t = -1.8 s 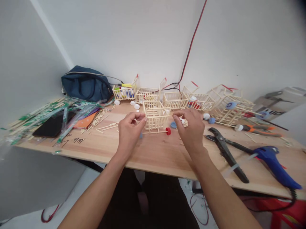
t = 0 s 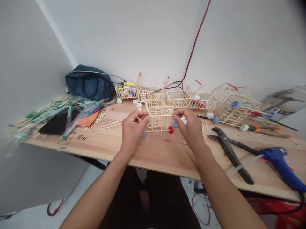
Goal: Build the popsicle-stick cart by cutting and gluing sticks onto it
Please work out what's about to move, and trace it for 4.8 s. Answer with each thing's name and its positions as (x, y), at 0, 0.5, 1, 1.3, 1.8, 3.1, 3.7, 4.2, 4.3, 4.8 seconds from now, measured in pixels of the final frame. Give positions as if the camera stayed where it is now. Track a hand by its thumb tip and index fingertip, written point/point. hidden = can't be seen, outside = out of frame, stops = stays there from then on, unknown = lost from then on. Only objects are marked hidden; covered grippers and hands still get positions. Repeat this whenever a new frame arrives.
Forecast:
thin wooden stick: (161, 116) (170, 113) (183, 121) (180, 110) hidden hidden (161, 126) (161, 115) stops
left hand: (150, 117)/(149, 116) (147, 120)/(145, 116) (158, 129)/(161, 127) (141, 125)/(143, 123) (127, 117)/(130, 115) (134, 121)/(135, 119) (151, 125)/(150, 126) (146, 119)/(146, 116) stops
right hand: (174, 116)/(174, 116) (176, 117)/(177, 118) (185, 124)/(184, 122) (186, 110)/(180, 111) (161, 92)/(168, 94) (198, 89)/(213, 93) (171, 126)/(173, 126) (176, 112)/(177, 114) (174, 113)/(176, 115) (172, 115)/(174, 117)

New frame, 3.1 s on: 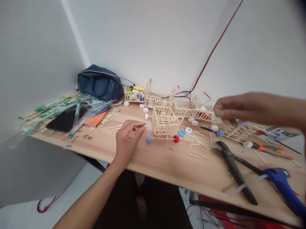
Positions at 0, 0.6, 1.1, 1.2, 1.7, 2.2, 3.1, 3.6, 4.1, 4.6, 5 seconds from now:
thin wooden stick: hidden (170, 136) (170, 123) stops
left hand: (145, 127)/(145, 125) (161, 134)/(160, 134) (156, 126)/(155, 123) (156, 126)/(156, 124) (158, 125)/(157, 124) (159, 124)/(157, 125) stops
right hand: (210, 103)/(225, 109) (181, 136)/(181, 137) (185, 123)/(185, 125) (184, 124)/(184, 126) (181, 125)/(182, 127) (180, 125)/(180, 126) (181, 124)/(181, 124) stops

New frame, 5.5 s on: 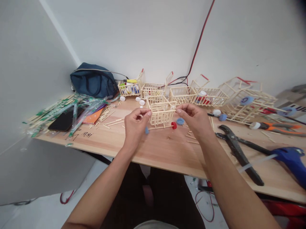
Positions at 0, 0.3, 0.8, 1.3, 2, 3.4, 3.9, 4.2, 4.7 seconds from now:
thin wooden stick: (164, 111) (163, 111) (164, 111) (163, 111) (164, 112) (178, 143) stops
blue hot glue gun: (292, 160) (292, 160) (292, 160) (292, 160) (292, 160) (292, 160) (301, 162) (304, 160) outside
left hand: (152, 112)/(151, 113) (152, 112)/(151, 112) (153, 113)/(151, 112) (153, 113)/(152, 112) (149, 114)/(149, 112) (183, 143)/(185, 146) stops
right hand: (176, 110)/(177, 111) (176, 111)/(177, 111) (175, 111)/(177, 111) (175, 111)/(177, 109) (179, 111)/(179, 111) (267, 161)/(260, 161) (302, 171)/outside outside outside

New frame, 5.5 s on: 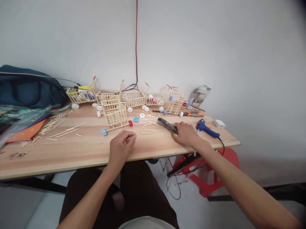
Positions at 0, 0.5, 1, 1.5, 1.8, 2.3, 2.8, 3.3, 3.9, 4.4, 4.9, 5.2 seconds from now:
thin wooden stick: (131, 137) (138, 134) (140, 133) (142, 133) (143, 133) (144, 129) (144, 127) (146, 125) (141, 126) (136, 127) (129, 130) (117, 122)
black cutting pliers: (170, 127) (163, 140) (154, 142) (154, 143) (153, 142) (153, 135) (154, 132) (155, 130) (161, 124) (170, 127) (173, 130) (173, 130)
left hand: (134, 136)/(135, 139) (144, 131)/(144, 133) (143, 132)/(146, 133) (140, 134)/(146, 135) (141, 132)/(147, 134) (140, 131)/(142, 132) (142, 128)/(144, 131) (144, 126)/(147, 130) (142, 127)/(144, 131) (141, 127)/(143, 130) (130, 131)/(131, 134) (111, 124)/(112, 123)
right hand: (174, 134)/(175, 127) (164, 150)/(160, 147) (154, 152)/(151, 150) (153, 152)/(149, 148) (152, 150)/(152, 156) (152, 142)/(156, 152) (153, 138)/(159, 146) (155, 136)/(161, 145) (161, 131)/(167, 139) (168, 132)/(178, 128) (131, 131)/(130, 131) (124, 118)/(124, 120)

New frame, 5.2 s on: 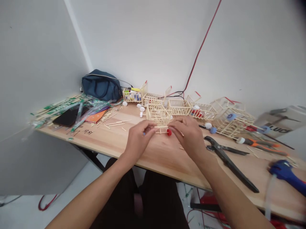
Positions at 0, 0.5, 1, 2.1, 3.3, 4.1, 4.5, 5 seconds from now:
thin wooden stick: (162, 127) (157, 118) (157, 118) (162, 116) (161, 117) (153, 125) (143, 128) (144, 132)
blue hot glue gun: (288, 175) (288, 175) (288, 175) (288, 175) (288, 175) (288, 175) (282, 169) outside
left hand: (156, 128)/(157, 127) (149, 121)/(151, 117) (152, 119)/(152, 118) (154, 119)/(153, 118) (154, 119)/(154, 117) (160, 126)/(159, 123) (147, 126)/(146, 128) (147, 130)/(146, 136)
right hand: (170, 126)/(168, 127) (166, 117)/(165, 119) (167, 116)/(165, 119) (173, 118)/(169, 114) (170, 116)/(168, 117) (162, 124)/(161, 126) (285, 167)/(283, 160) (301, 179)/(302, 174)

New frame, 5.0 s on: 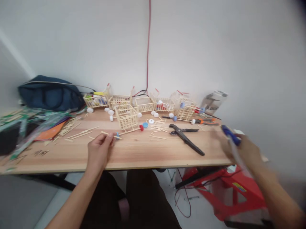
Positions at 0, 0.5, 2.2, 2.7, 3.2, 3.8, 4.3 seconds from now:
thin wooden stick: (110, 135) (122, 143) (99, 120) (107, 122) stops
blue hot glue gun: (231, 136) hidden (129, 124) (129, 121) stops
left hand: (113, 133)/(114, 139) (129, 143)/(131, 147) (102, 121)/(105, 119) (109, 122)/(111, 123) stops

